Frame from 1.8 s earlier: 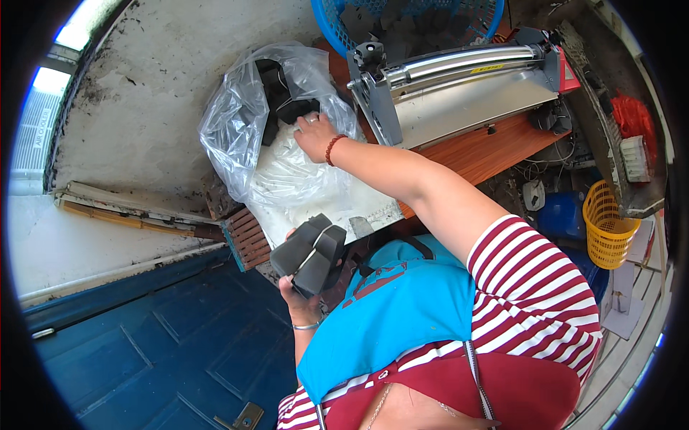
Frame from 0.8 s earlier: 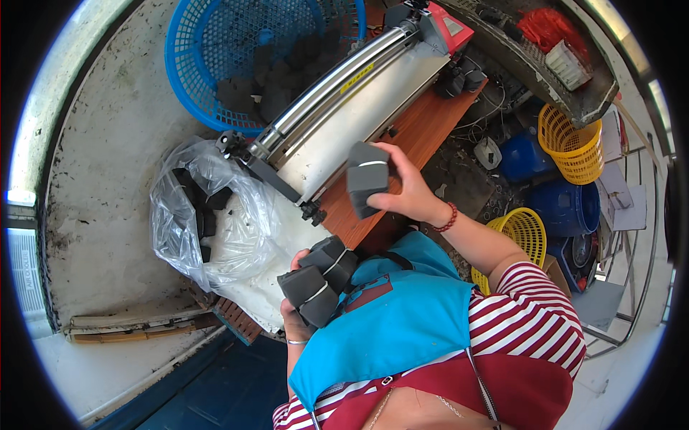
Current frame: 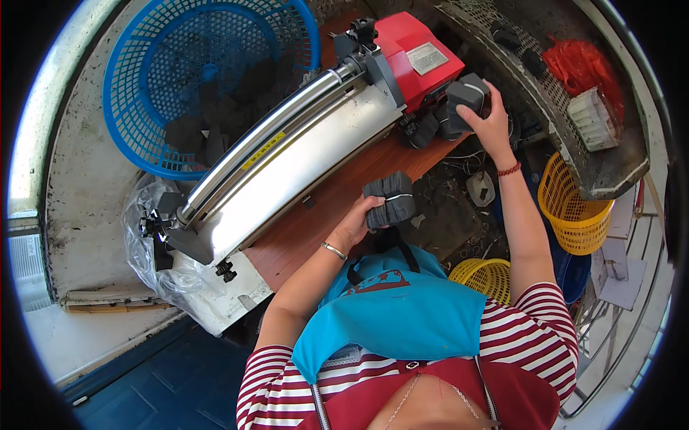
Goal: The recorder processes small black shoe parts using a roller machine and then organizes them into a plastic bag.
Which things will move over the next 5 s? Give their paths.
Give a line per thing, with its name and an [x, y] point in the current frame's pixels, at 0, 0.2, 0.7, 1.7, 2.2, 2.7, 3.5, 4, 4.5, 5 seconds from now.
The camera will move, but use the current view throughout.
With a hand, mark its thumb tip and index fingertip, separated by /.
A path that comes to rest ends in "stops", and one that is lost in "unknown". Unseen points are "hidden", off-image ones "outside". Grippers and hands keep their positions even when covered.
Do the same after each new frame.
thick bunch of banded black parts: [389, 200] [394, 187] [403, 182] [403, 170] [402, 171] [403, 166] [404, 164] [427, 161] [442, 161] [438, 10]
banded bundle of black parts: [466, 102] [439, 48] [425, 50] stops
left hand: [379, 200]/[391, 196] [384, 187]/[393, 186] [396, 182]/[396, 176] [396, 171]/[383, 159] [392, 176]/[386, 167] [388, 176]/[369, 160] [389, 185]/[381, 167] [391, 185]/[379, 167] [394, 180]/[384, 161] [384, 191]/[377, 175]
right hand: [460, 109]/[481, 83] [434, 59]/[451, 29] [452, 65]/[461, 46] [424, 170]/[414, 163] [426, 172]/[416, 167] [424, 175]/[420, 164] [419, 178]/[424, 157] [442, 171]/[438, 159] [461, 168]/[453, 159] [465, 12]/[457, 9]

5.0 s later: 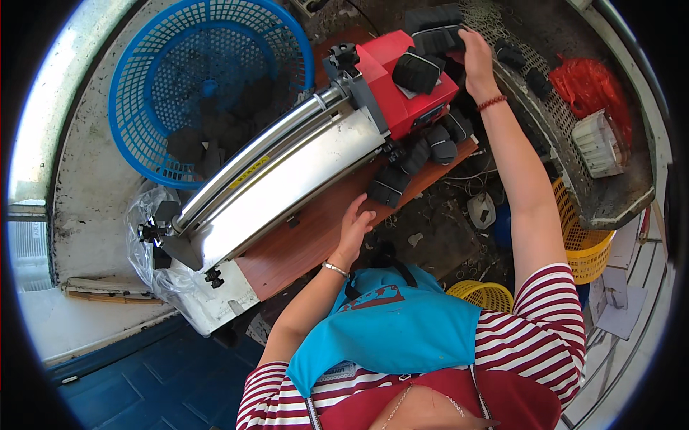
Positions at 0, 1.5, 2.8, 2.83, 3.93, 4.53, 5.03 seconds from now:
banded bundle of black parts: hidden hidden [169, 232] [169, 232] [183, 300] [363, 226] [436, 108]
left hand: [370, 214]/[366, 197] [345, 253]/[349, 246] [181, 265]/[181, 258] [181, 258]/[178, 250] [203, 305]/[179, 287] [255, 311]/[252, 290] [256, 311]/[252, 295]
right hand: [462, 31]/[455, 28] [478, 137]/[473, 133] [351, 271]/[348, 267] [347, 276]/[345, 272] [247, 312]/[249, 286] [371, 234]/[384, 218] [447, 111]/[452, 114]

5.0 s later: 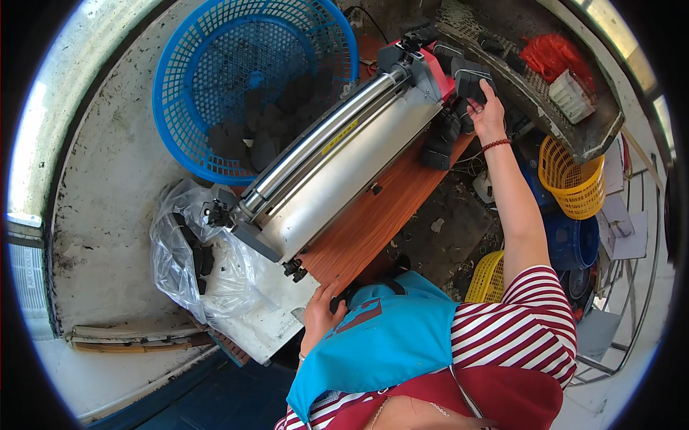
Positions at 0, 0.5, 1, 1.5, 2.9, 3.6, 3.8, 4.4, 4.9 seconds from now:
clear plastic bag: [202, 256] [202, 256] [202, 256] [204, 254] [200, 322] [182, 332] [183, 333] [182, 331] [178, 331]
banded bundle of black parts: [472, 81] [443, 34] [430, 41] [418, 42] hidden hidden hidden hidden hidden
banded bundle of black parts: hidden hidden hidden hidden [212, 227] [212, 227] [213, 227] [229, 208] hidden
banded bundle of black parts: hidden hidden hidden hidden [197, 243] [197, 243] [197, 243] [197, 243] [208, 226]
left hand: [341, 303]/[335, 284] [348, 297]/[341, 279] [290, 310]/[281, 295] [205, 300]/[180, 308] [174, 374]/[165, 361] [177, 374]/[172, 369] stops
right hand: [481, 81]/[480, 85] [444, 31]/[450, 38] [431, 43]/[446, 46] [427, 45]/[435, 38] [237, 257]/[220, 244] [234, 229]/[219, 204] [240, 232]/[215, 210] [235, 196]/[227, 187] [225, 224]/[207, 210]

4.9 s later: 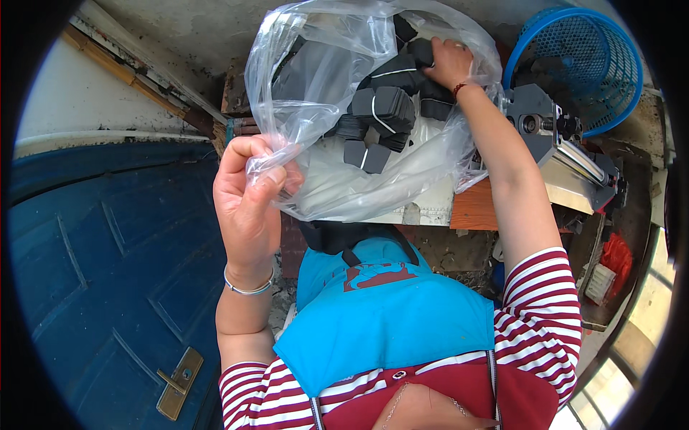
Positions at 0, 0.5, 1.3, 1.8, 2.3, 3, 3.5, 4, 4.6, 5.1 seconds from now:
clear plastic bag: [368, 110] [374, 112] [372, 118] [370, 122] [384, 124] [392, 117] [373, 110] [353, 101] [317, 92] [309, 86]
banded bundle of black parts: [422, 52] [434, 46] [438, 48] [438, 48] [438, 48] [438, 48] [438, 48] [438, 48] hidden hidden
banded bundle of black parts: [384, 109] [384, 109] [384, 109] [384, 109] [385, 111] [460, 100] [465, 91] [465, 91] [465, 91] hidden
left hand: [274, 171]/[268, 159] [283, 169]/[276, 155] [274, 179]/[264, 164] [274, 180]/[252, 116] [288, 183]/[265, 118] [298, 182]/[284, 119] [248, 152]/[193, 100] [256, 163]/[167, 106] [141, 143]/[98, 95] [71, 158]/[48, 136]
right hand: [428, 68]/[431, 41] [439, 59]/[453, 38] [420, 84]/[423, 66] [426, 104]/[427, 78] [378, 131]/[387, 86] [455, 110]/[485, 95] [397, 107]/[395, 92] [398, 61]/[390, 37] [465, 107]/[464, 77] [486, 85]/[491, 68]

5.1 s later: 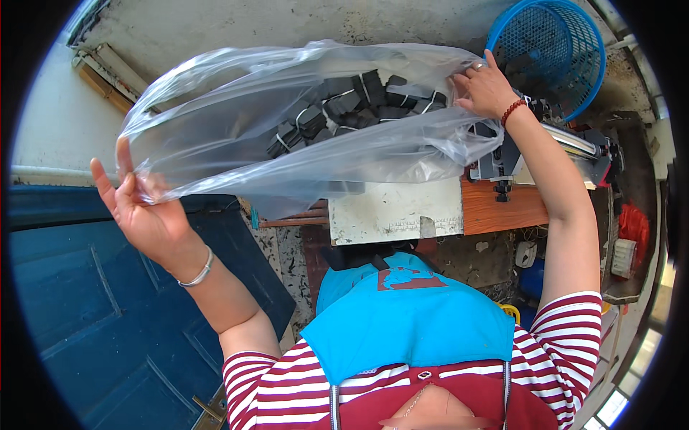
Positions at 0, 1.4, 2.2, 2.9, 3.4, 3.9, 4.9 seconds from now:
clear plastic bag: [323, 124] [546, 313] [606, 290] [632, 185] [633, 160] [623, 151] [626, 167]
left hand: [127, 178]/[102, 157] [539, 332]/[544, 327] [573, 275]/[578, 277] [574, 236]/[574, 233] [584, 229]/[584, 225] [582, 232]/[580, 226] [573, 234]/[572, 230]
right hand: [464, 97]/[465, 81] [515, 338]/[529, 306] [611, 310]/[609, 303] [647, 190]/[646, 185] [646, 168]/[647, 159] [636, 163]/[635, 154] [623, 192]/[620, 188]

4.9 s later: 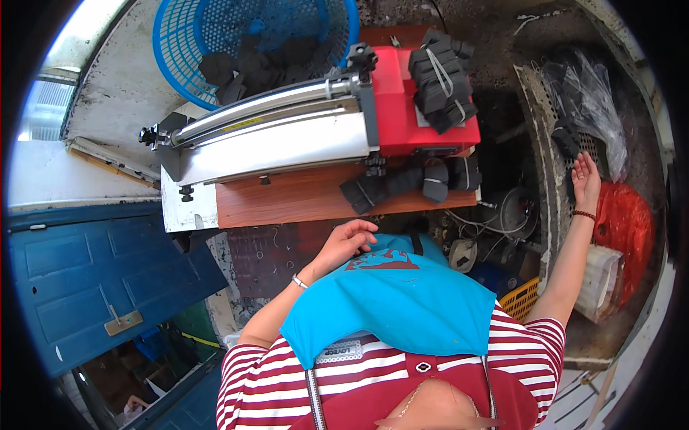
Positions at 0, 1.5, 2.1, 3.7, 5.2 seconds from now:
black adjustment knob: [376, 168] [400, 165] stops
left hand: [363, 238]/[374, 230] [195, 183]/[200, 188] [198, 182]/[202, 186] [202, 182]/[202, 189] [196, 182]/[202, 183]
right hand: [588, 158]/[583, 152] [402, 177]/[412, 162] [396, 181]/[414, 157] stops

